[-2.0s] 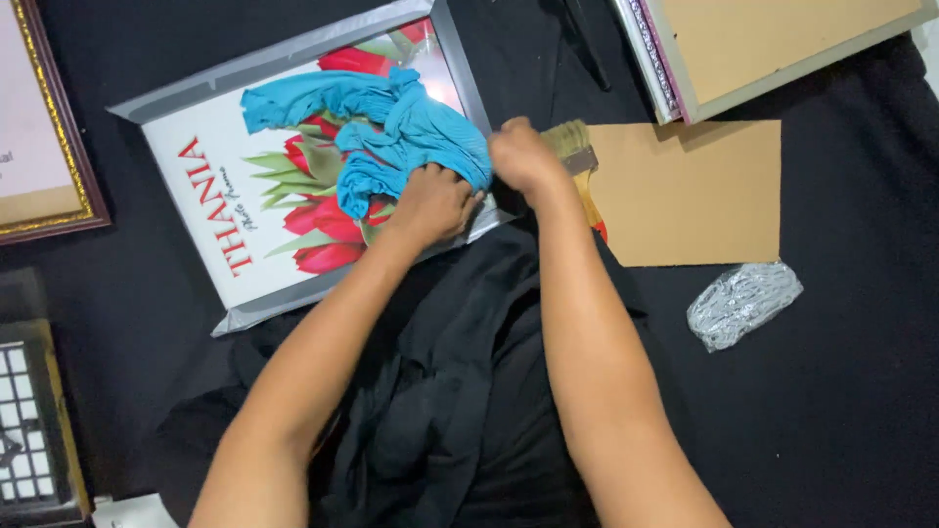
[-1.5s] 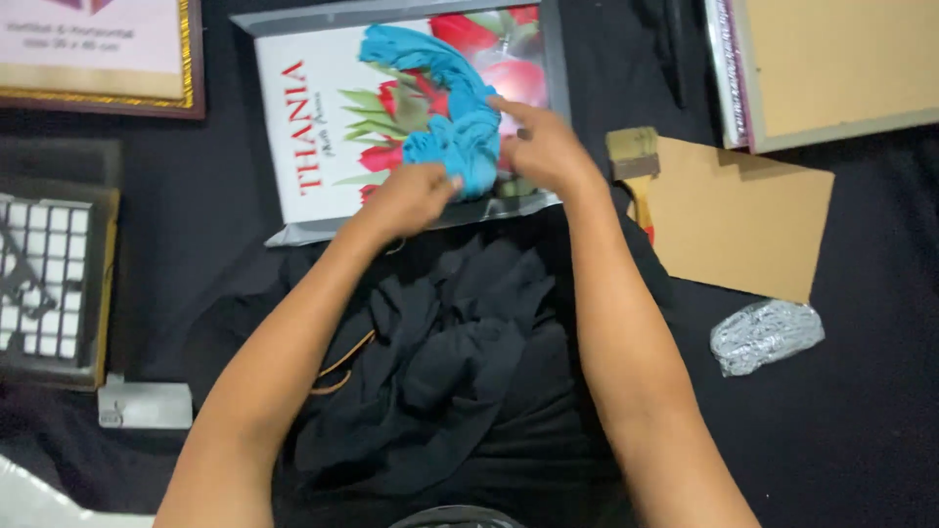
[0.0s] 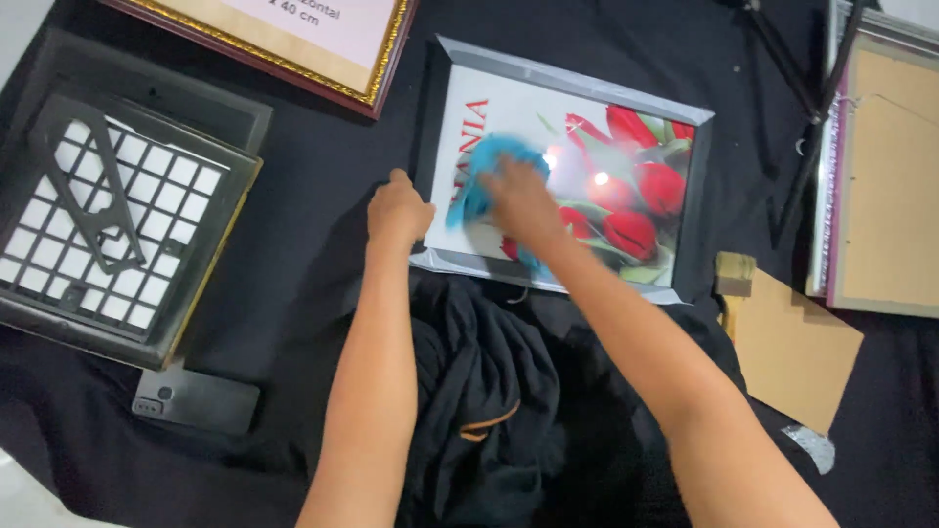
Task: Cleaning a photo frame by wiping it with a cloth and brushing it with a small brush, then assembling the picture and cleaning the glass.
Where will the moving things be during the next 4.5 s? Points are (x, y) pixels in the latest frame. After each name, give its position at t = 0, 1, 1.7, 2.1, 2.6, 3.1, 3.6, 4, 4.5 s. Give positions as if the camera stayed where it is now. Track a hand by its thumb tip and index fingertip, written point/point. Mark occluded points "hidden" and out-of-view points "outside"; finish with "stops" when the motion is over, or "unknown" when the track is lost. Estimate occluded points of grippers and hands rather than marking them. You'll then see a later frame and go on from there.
blue cleaning cloth: (496, 176) (650, 203) (723, 228) stops
small paintbrush with red-tipped wooden handle: (732, 286) (732, 286) (730, 299) (863, 270) (457, 249) (452, 81) (488, 91) (672, 128) (681, 194)
left hand: (425, 206)/(396, 180) (425, 204)/(390, 182) (419, 208)/(389, 188) (423, 190)/(394, 202) (388, 208)/(400, 218) (393, 182)/(394, 188) (432, 197)/(392, 191) (426, 197)/(385, 184) (425, 194)/(383, 180)
right hand: (499, 200)/(480, 176) (661, 221)/(660, 201) (724, 319)/(730, 327) (870, 291)/(860, 277) (465, 252)/(457, 244) (465, 74)/(458, 88) (500, 106)/(475, 85) (676, 140)/(672, 125) (690, 200)/(695, 207)

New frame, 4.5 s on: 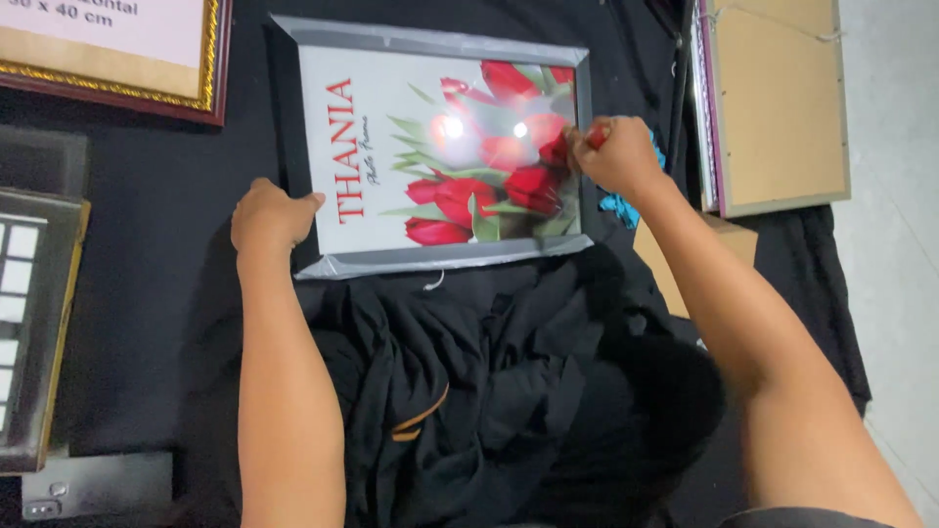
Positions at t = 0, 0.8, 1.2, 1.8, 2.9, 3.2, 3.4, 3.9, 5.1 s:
small paintbrush with red-tipped wooden handle: (578, 141) (548, 218) (360, 243) (402, 208) (583, 119) (429, 85) (305, 31) (305, 174) (526, 212)
left hand: (312, 198)/(262, 191) (308, 198)/(264, 195) (283, 186)/(282, 208) (302, 196)/(287, 211) (302, 192)/(284, 203) (304, 196)/(285, 206) (309, 197)/(286, 205) (279, 199)/(291, 214) (312, 187)/(274, 191)
right hand: (588, 145)/(594, 151) (549, 209)/(553, 213) (368, 240)/(359, 231) (409, 210)/(405, 200) (605, 104)/(607, 118) (432, 75)/(434, 85) (314, 28)/(309, 33) (315, 171)/(311, 176) (546, 195)/(541, 199)

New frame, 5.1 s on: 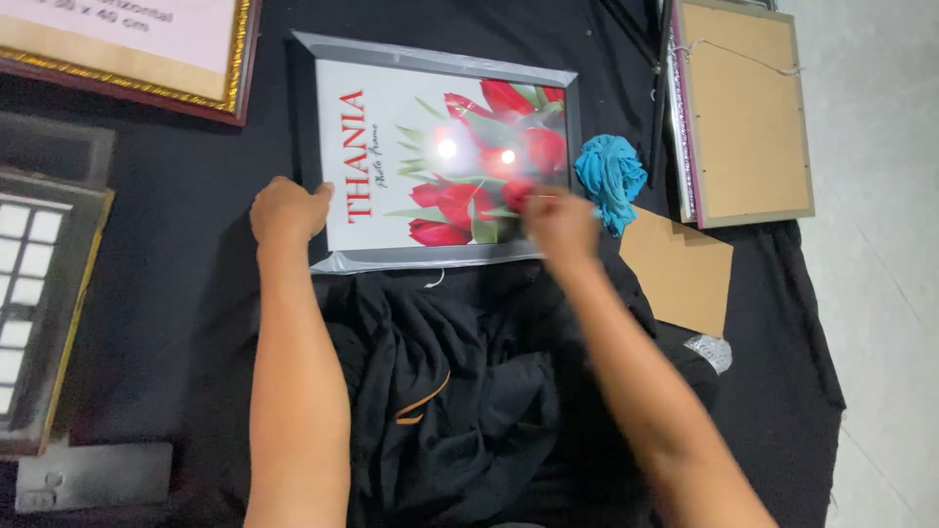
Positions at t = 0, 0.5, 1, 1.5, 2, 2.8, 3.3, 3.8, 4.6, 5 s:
small paintbrush with red-tipped wooden handle: (519, 214) (479, 161) (396, 151) (558, 107) (647, 159) (606, 229) (585, 101) (511, 244) (317, 93) (316, 42)
left hand: (321, 185)/(283, 189) (320, 183)/(277, 191) (327, 195)/(282, 191) (336, 196)/(282, 199) (337, 195)/(282, 199) (333, 199)/(279, 206) (333, 203)/(280, 211) (294, 171)/(279, 191) (275, 167)/(286, 194) (332, 192)/(293, 197)
right hand: (538, 199)/(533, 204) (486, 150)/(496, 153) (404, 147)/(405, 125) (574, 95)/(570, 104) (677, 150)/(659, 152) (610, 251)/(594, 229) (592, 102)/(581, 90) (507, 237)/(519, 252) (321, 91)/(317, 95) (320, 34)/(314, 43)

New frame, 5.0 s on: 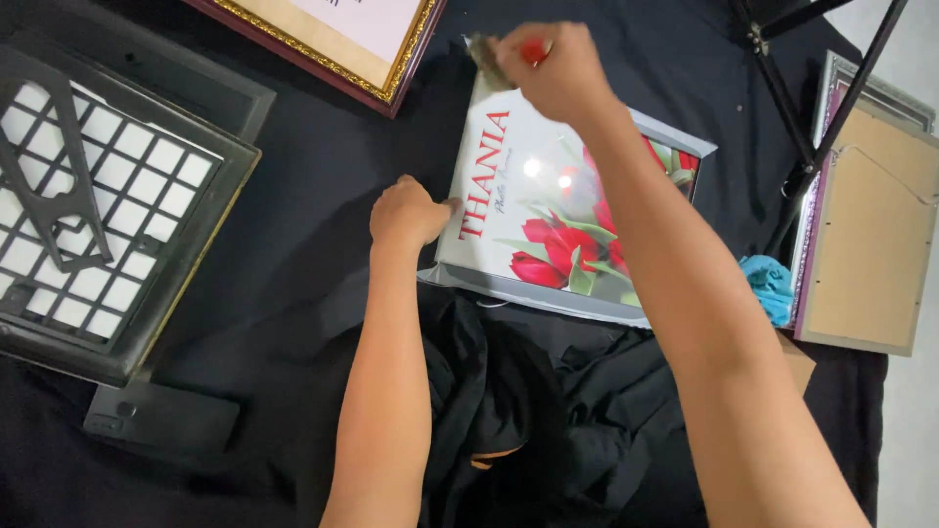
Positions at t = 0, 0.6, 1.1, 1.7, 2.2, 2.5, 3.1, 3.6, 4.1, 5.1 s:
small paintbrush with red-tipped wooden handle: (505, 57) (508, 46) (505, 42) (630, 137) (570, 131) (572, 129) (549, 154) (691, 219) (487, 195) (533, 255)
left hand: (458, 201)/(414, 193) (457, 211)/(414, 195) (449, 212)/(414, 197) (443, 207)/(406, 187) (448, 209)/(407, 184) (453, 214)/(408, 187) (453, 211)/(410, 187) (450, 211)/(408, 189) (433, 189)/(406, 195) (427, 202)/(424, 208)
right hand: (512, 50)/(502, 57) (523, 29)/(511, 39) (520, 31)/(507, 45) (651, 127)/(649, 129) (584, 121)/(580, 124) (582, 125)/(582, 117) (546, 162)/(549, 134) (699, 217)/(693, 212) (484, 194)/(483, 189) (552, 254)/(537, 257)

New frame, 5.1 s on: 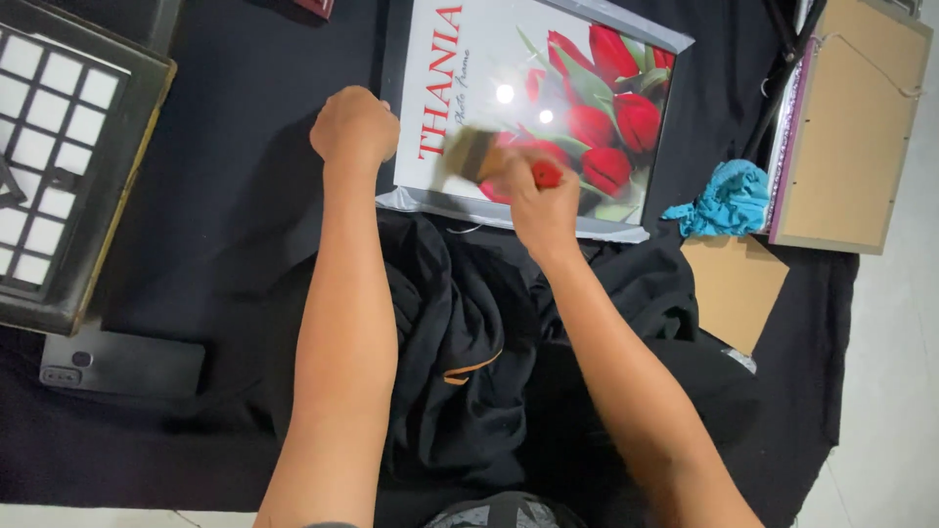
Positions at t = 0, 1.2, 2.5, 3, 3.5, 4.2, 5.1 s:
blue cleaning cloth: (729, 199) (729, 199) (729, 199) (729, 199) (729, 199) (730, 206) outside
small paintbrush with red-tipped wooden handle: (496, 161) (443, 103) (566, 190) (642, 145) (699, 182) stops
left hand: (380, 115)/(378, 123) (378, 102)/(372, 126) (403, 115)/(358, 110) (402, 112)/(355, 102) (394, 108)/(346, 99) (407, 112)/(352, 112) (423, 115)/(369, 106)
right hand: (516, 158)/(500, 164) (454, 91)/(460, 115) (579, 195)/(576, 189) (654, 148)/(649, 138) (654, 230)/(679, 190) (800, 224)/(780, 223) outside

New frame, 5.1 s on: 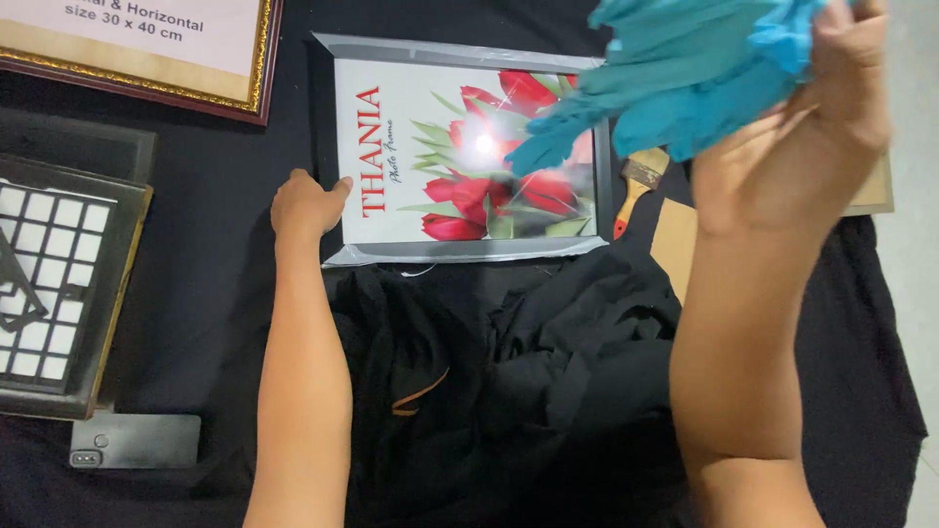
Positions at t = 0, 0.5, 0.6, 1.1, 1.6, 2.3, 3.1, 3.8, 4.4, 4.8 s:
blue cleaning cloth: (690, 73) (486, 155) (475, 152) (455, 202) (423, 214) (496, 165) (528, 178) (462, 156) (545, 177) (506, 176)
left hand: (349, 179)/(308, 183) (339, 180)/(305, 166) (342, 182)/(313, 164) (335, 182)/(310, 167) (340, 180)/(314, 164) (338, 181)/(312, 166) (503, 178)/(503, 170) (421, 116)/(449, 109) (584, 255)/(570, 235) (520, 195)/(506, 189)
right hand: (812, 24)/outside (477, 168)/(511, 134) (449, 176)/(465, 148) (468, 225)/(464, 200) (411, 234)/(411, 194) (475, 161)/(485, 130) (551, 184)/(546, 153) (553, 174)/(546, 164) (572, 160)/(552, 177) (544, 167)/(534, 154)

